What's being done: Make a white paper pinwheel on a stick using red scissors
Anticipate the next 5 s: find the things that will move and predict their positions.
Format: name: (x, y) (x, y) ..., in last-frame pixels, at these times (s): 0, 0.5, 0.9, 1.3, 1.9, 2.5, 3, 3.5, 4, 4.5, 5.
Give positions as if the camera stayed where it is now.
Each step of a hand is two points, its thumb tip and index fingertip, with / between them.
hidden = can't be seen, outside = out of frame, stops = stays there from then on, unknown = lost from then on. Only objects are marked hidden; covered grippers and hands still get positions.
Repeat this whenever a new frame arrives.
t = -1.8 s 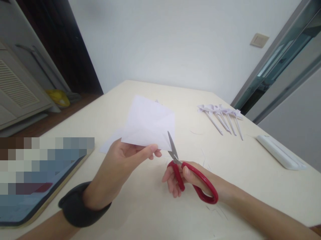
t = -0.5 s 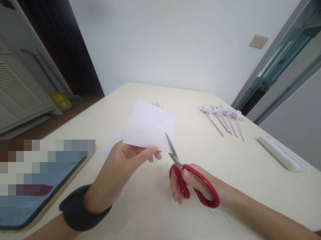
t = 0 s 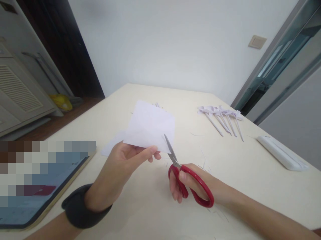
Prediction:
creased white paper square: (151, 127) (156, 132) (157, 130) (154, 131) (155, 131) (154, 131) (155, 130) (154, 130) (157, 128) (159, 129) (158, 131)
left hand: (157, 148)/(156, 156) (161, 152)/(162, 157) (162, 152)/(163, 157) (162, 152)/(162, 156) (162, 153)/(163, 157) (162, 152)/(161, 156) (161, 152)/(160, 155) (161, 151)/(160, 155) (160, 152)/(161, 156) (162, 155)/(161, 159) (163, 157)/(161, 162)
right hand: (178, 179)/(174, 200) (180, 173)/(170, 197) (179, 173)/(172, 200) (180, 173)/(172, 198) (177, 175)/(177, 198) (178, 172)/(184, 197) (177, 172)/(184, 197) (175, 172)/(184, 194) (184, 177)/(196, 201) (183, 174)/(194, 200) (179, 175)/(190, 201)

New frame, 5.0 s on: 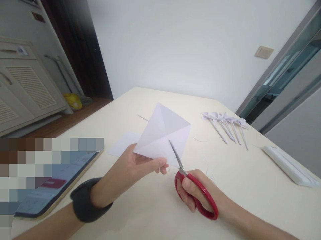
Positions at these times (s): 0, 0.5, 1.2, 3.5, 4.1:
creased white paper square: (165, 135) (165, 135) (165, 136) (166, 146) (170, 153)
red-handled scissors: (185, 175) (184, 176) (184, 177) (182, 182) (184, 178)
left hand: (169, 160)/(167, 165) (167, 162)/(166, 168) (167, 161)/(165, 167) (157, 151)/(151, 159) (162, 158)/(153, 169)
right hand: (182, 179)/(193, 207) (176, 184)/(187, 206) (175, 183)/(187, 204) (194, 183)/(193, 204) (188, 180)/(194, 208)

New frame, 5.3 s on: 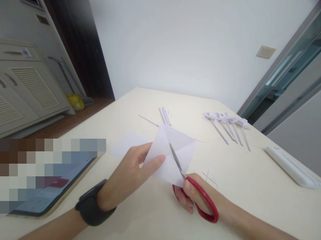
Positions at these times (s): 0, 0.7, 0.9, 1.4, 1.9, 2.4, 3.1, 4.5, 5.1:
creased white paper square: (170, 154) (171, 169) (175, 186) (178, 162) (174, 150) (178, 149) (165, 137) (164, 133) (165, 134)
red-handled scissors: (186, 179) (205, 148) (199, 156) (208, 149) (207, 150) (213, 149) (199, 157) (183, 178) (184, 178)
left hand: (164, 158)/(161, 166) (167, 163)/(171, 159) (177, 179)/(180, 178) (175, 166)/(180, 151) (170, 154)/(176, 144) (184, 187)/(184, 170) (170, 159)/(162, 183) (168, 161)/(159, 183) (169, 159)/(161, 181)
right hand: (184, 183)/(194, 210) (203, 151)/(198, 167) (192, 167)/(194, 173) (194, 157)/(200, 164) (191, 159)/(198, 168) (198, 155)/(202, 167) (196, 157)/(187, 176) (183, 183)/(175, 199) (188, 183)/(175, 203)

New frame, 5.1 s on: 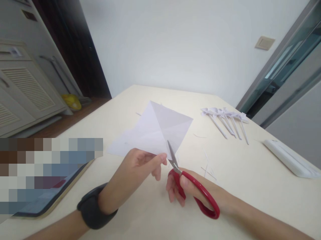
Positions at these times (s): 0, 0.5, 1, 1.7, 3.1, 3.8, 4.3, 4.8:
left hand: (165, 155)/(158, 177) (167, 157)/(159, 180) (166, 156)/(157, 180) (166, 159)/(159, 183) (167, 158)/(157, 182) (167, 159)/(158, 182) (167, 159)/(158, 181) (160, 150)/(155, 179)
right hand: (184, 178)/(172, 197) (185, 176)/(179, 200) (180, 183)/(174, 192) (181, 185)/(173, 194) (177, 179)/(173, 192) (176, 178)/(170, 195) (175, 178)/(174, 198) (174, 180)/(172, 195)

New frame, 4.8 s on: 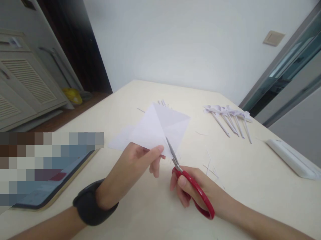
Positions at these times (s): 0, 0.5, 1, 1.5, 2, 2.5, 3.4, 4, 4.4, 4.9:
left hand: (163, 146)/(158, 175) (166, 150)/(159, 173) (166, 150)/(159, 173) (165, 150)/(158, 174) (165, 149)/(159, 173) (165, 150)/(158, 173) (164, 149)/(157, 174) (164, 153)/(155, 178) stops
right hand: (178, 177)/(174, 192) (182, 175)/(173, 193) (178, 174)/(176, 193) (179, 174)/(174, 195) (178, 174)/(175, 196) (177, 174)/(175, 195) (179, 173)/(181, 194) (182, 180)/(187, 197) (179, 179)/(182, 198) (174, 182)/(185, 199)

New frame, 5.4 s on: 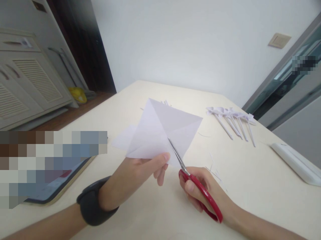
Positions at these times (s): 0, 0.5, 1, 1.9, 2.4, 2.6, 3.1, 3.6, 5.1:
creased white paper square: (165, 132) (164, 132) (164, 133) (165, 132) (164, 133) (156, 124) (176, 164) (176, 159) (151, 124)
red-handled scissors: (188, 175) (188, 175) (188, 177) (186, 175) (185, 174) (183, 175) (216, 138) (209, 151) (190, 171)
left hand: (167, 154)/(158, 178) (165, 155)/(156, 181) (166, 155)/(155, 179) (166, 155)/(155, 178) (167, 155)/(155, 176) (161, 147)/(149, 166) (164, 177)/(170, 173) (163, 167)/(158, 169) (162, 143)/(146, 166)
right hand: (184, 182)/(191, 196) (184, 185)/(192, 199) (186, 186)/(192, 200) (180, 181)/(186, 197) (179, 180)/(186, 199) (177, 181)/(187, 199) (214, 137)/(202, 152) (195, 160)/(200, 167) (206, 221)/(177, 186)

